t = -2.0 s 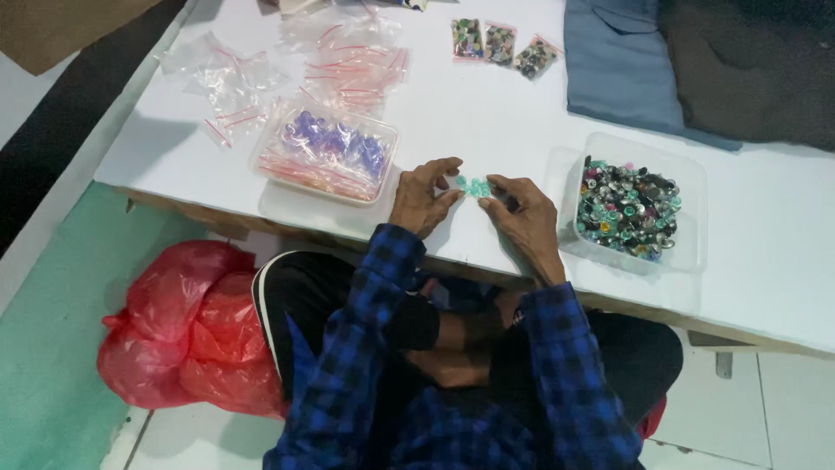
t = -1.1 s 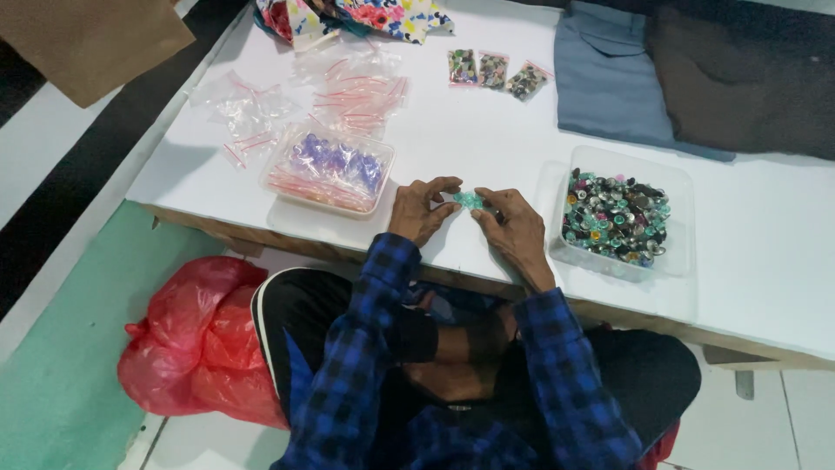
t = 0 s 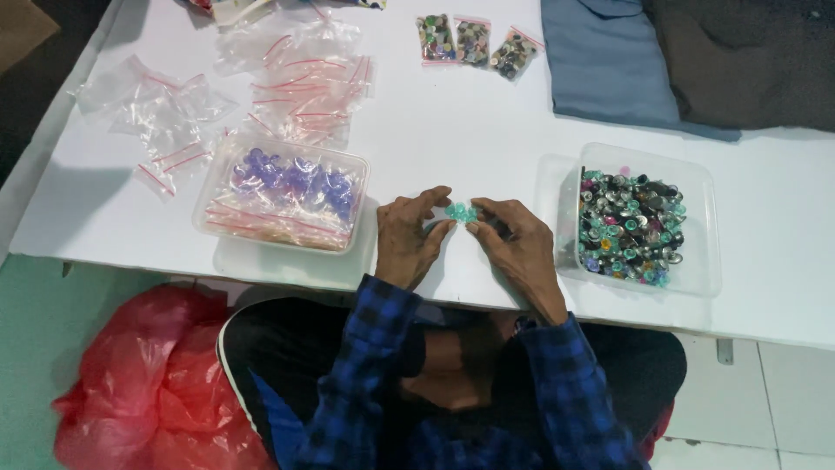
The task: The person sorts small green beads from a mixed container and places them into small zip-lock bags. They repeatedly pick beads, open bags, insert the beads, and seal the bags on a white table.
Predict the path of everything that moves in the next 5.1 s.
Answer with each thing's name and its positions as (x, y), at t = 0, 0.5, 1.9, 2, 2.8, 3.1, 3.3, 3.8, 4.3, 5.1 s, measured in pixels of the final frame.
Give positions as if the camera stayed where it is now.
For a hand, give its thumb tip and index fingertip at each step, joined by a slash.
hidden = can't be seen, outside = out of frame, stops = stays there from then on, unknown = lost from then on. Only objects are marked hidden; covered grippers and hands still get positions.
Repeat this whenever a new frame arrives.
bunch of small green beads: (461, 213) (465, 213) (489, 210) (489, 210) (489, 210) (489, 210) (489, 210) (489, 210) (489, 210) (470, 216)
left hand: (452, 223)/(449, 192) (456, 223)/(453, 193) (595, 214)/(595, 211) (596, 213)/(593, 212) (589, 214)/(595, 206) (581, 191)/(591, 182) (578, 179)/(593, 176) (580, 185)/(591, 182) (586, 187)/(602, 186) (570, 167)/(570, 152)
right hand: (470, 224)/(475, 200) (471, 224)/(475, 202) (614, 185)/(589, 179) (612, 190)/(591, 183) (619, 211)/(603, 206) (650, 207)/(630, 204) (631, 203)/(612, 192) (600, 199)/(589, 197) (608, 206)/(607, 189) (611, 198)/(597, 165)

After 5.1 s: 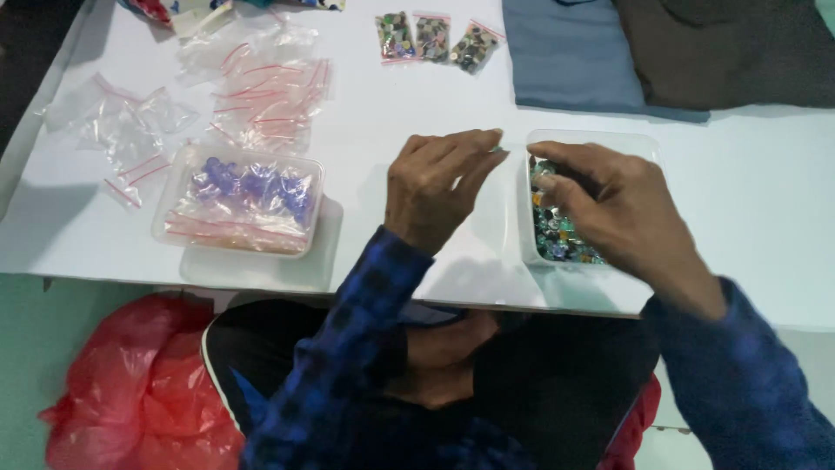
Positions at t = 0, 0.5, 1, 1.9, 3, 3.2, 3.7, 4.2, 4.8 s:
small clear zip-lock bag: hidden hidden hidden hidden (355, 101) (349, 104) (378, 113) (351, 157) (380, 163)
bunch of small green beads: (422, 209) (416, 213) (413, 215) hidden (403, 224) stops
left hand: (503, 153)/(499, 137) (411, 227)/(408, 217) (409, 227)/(405, 205) (358, 213)/(348, 180) (377, 199)/(348, 174) (369, 151)/(357, 143) (376, 136)/(300, 127) (397, 160)/(371, 147) (392, 169)/(381, 170)
right hand: (542, 181)/(530, 149) (422, 229)/(430, 214) (421, 230)/(427, 199) (331, 154)/(337, 139) (379, 84)/(378, 79) (379, 97)/(384, 96) (416, 117)/(418, 110) (389, 164)/(378, 160) (427, 178)/(427, 164)

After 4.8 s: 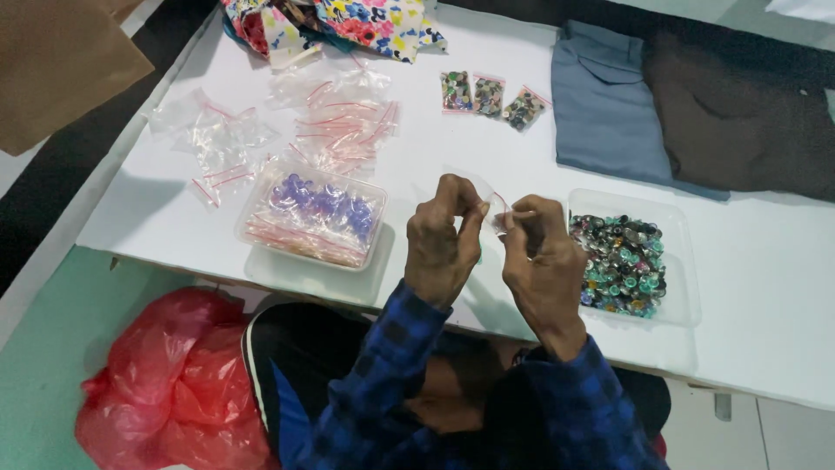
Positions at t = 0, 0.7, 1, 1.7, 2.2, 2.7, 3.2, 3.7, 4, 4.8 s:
small clear zip-lock bag: (475, 198) (498, 245) (485, 247) (441, 255) (443, 250) (445, 251) (429, 241) (434, 240) (434, 240) (427, 238)
left hand: (482, 205)/(476, 204) (488, 254)/(486, 244) (479, 238)/(481, 236) (437, 245)/(437, 231) (438, 244)/(443, 228) (445, 241)/(446, 227) (425, 236)/(426, 217) (425, 232)/(428, 217) (429, 232)/(430, 215) (418, 227)/(418, 214)
right hand: (514, 217)/(517, 206) (529, 252)/(511, 245) (514, 245)/(496, 242) (479, 258)/(482, 243) (486, 236)/(492, 226) (463, 236)/(461, 219) (485, 253)/(467, 241) (484, 249)/(475, 241) (485, 243)/(479, 234) (469, 257)/(468, 239)

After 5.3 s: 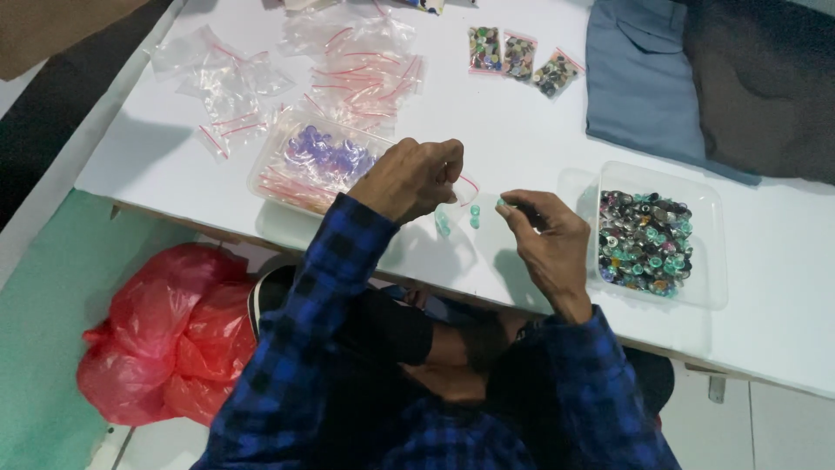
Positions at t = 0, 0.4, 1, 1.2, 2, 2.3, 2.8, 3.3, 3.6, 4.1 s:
small clear zip-lock bag: (454, 206) (455, 206) (446, 203) (456, 206) (490, 198) (481, 201) (475, 203) (482, 193) (507, 177) (494, 182)
bunch of small green beads: (444, 223) (448, 224) (438, 219) (448, 223) (475, 218) (474, 221) (475, 224) (476, 214) (490, 200) (486, 204)
left hand: (447, 197)/(449, 180) (451, 198)/(450, 181) (435, 189)/(438, 179) (444, 190)/(446, 179) (503, 179)/(478, 132) (496, 169)/(481, 160) (485, 164)/(474, 152) (490, 160)/(470, 136) (496, 185)/(480, 142) (483, 182)/(475, 160)
right hand: (503, 207)/(507, 197) (488, 193)/(490, 172) (488, 208)/(489, 197) (486, 191)/(488, 173) (495, 187)/(513, 140) (502, 178)/(496, 160) (495, 166)/(487, 164) (493, 169)/(496, 159) (518, 162)/(520, 160) (529, 158)/(529, 161)

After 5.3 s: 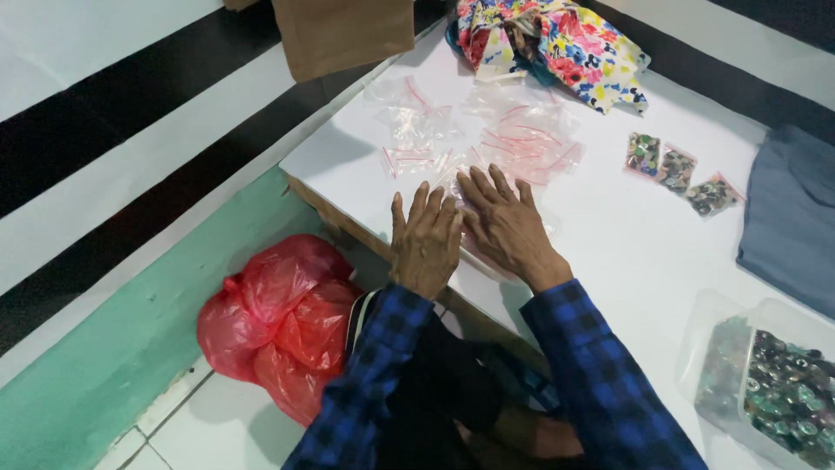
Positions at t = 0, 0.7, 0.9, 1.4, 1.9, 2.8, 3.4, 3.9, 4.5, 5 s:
left hand: (463, 216)/(454, 197) (464, 217)/(453, 191) (469, 217)/(453, 188) (475, 217)/(467, 187) (763, 370)/(772, 355) (775, 357)/(795, 355) (757, 366)/(765, 371) (784, 370)/(783, 372) (779, 394)/(774, 403) (784, 383)/(769, 398)
right hand: (468, 214)/(458, 176) (467, 221)/(460, 174) (467, 219)/(462, 174) (501, 202)/(504, 196) (831, 367)/(807, 361) (803, 420)/(787, 405) outside/(813, 396) outside (825, 414)/(816, 397) outside

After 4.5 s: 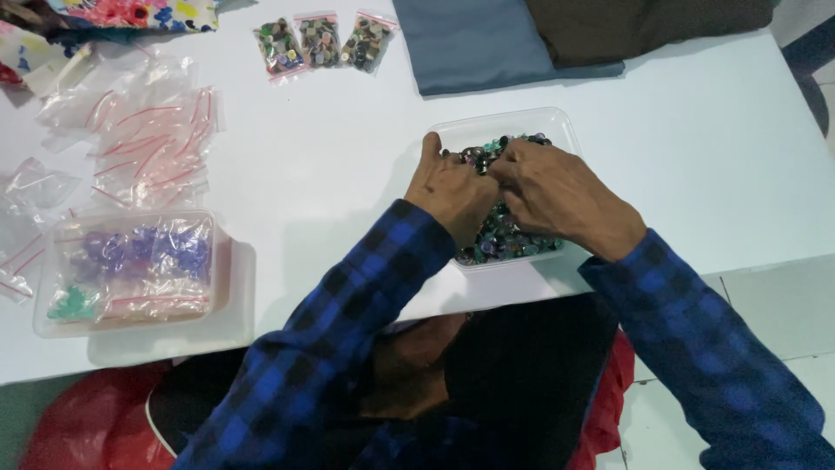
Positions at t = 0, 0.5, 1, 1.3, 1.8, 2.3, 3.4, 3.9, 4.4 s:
bunch of small green beads: hidden hidden (495, 182) (457, 171) (343, 237) (352, 239) (340, 239) stops
left hand: (468, 205)/(468, 216) (468, 190)/(467, 211) (483, 187)/(483, 172) (445, 183)/(442, 160) (317, 250)/(311, 234) (324, 251)/(322, 240) (436, 216)/(441, 202) (446, 193)/(468, 195) (469, 188)/(479, 193)
right hand: (505, 192)/(497, 180) (512, 193)/(509, 183) (499, 188)/(492, 170) (440, 184)/(433, 165) (329, 251)/(325, 244) (329, 254)/(317, 228) (504, 196)/(493, 197) (515, 166)/(505, 162) (525, 183)/(519, 172)

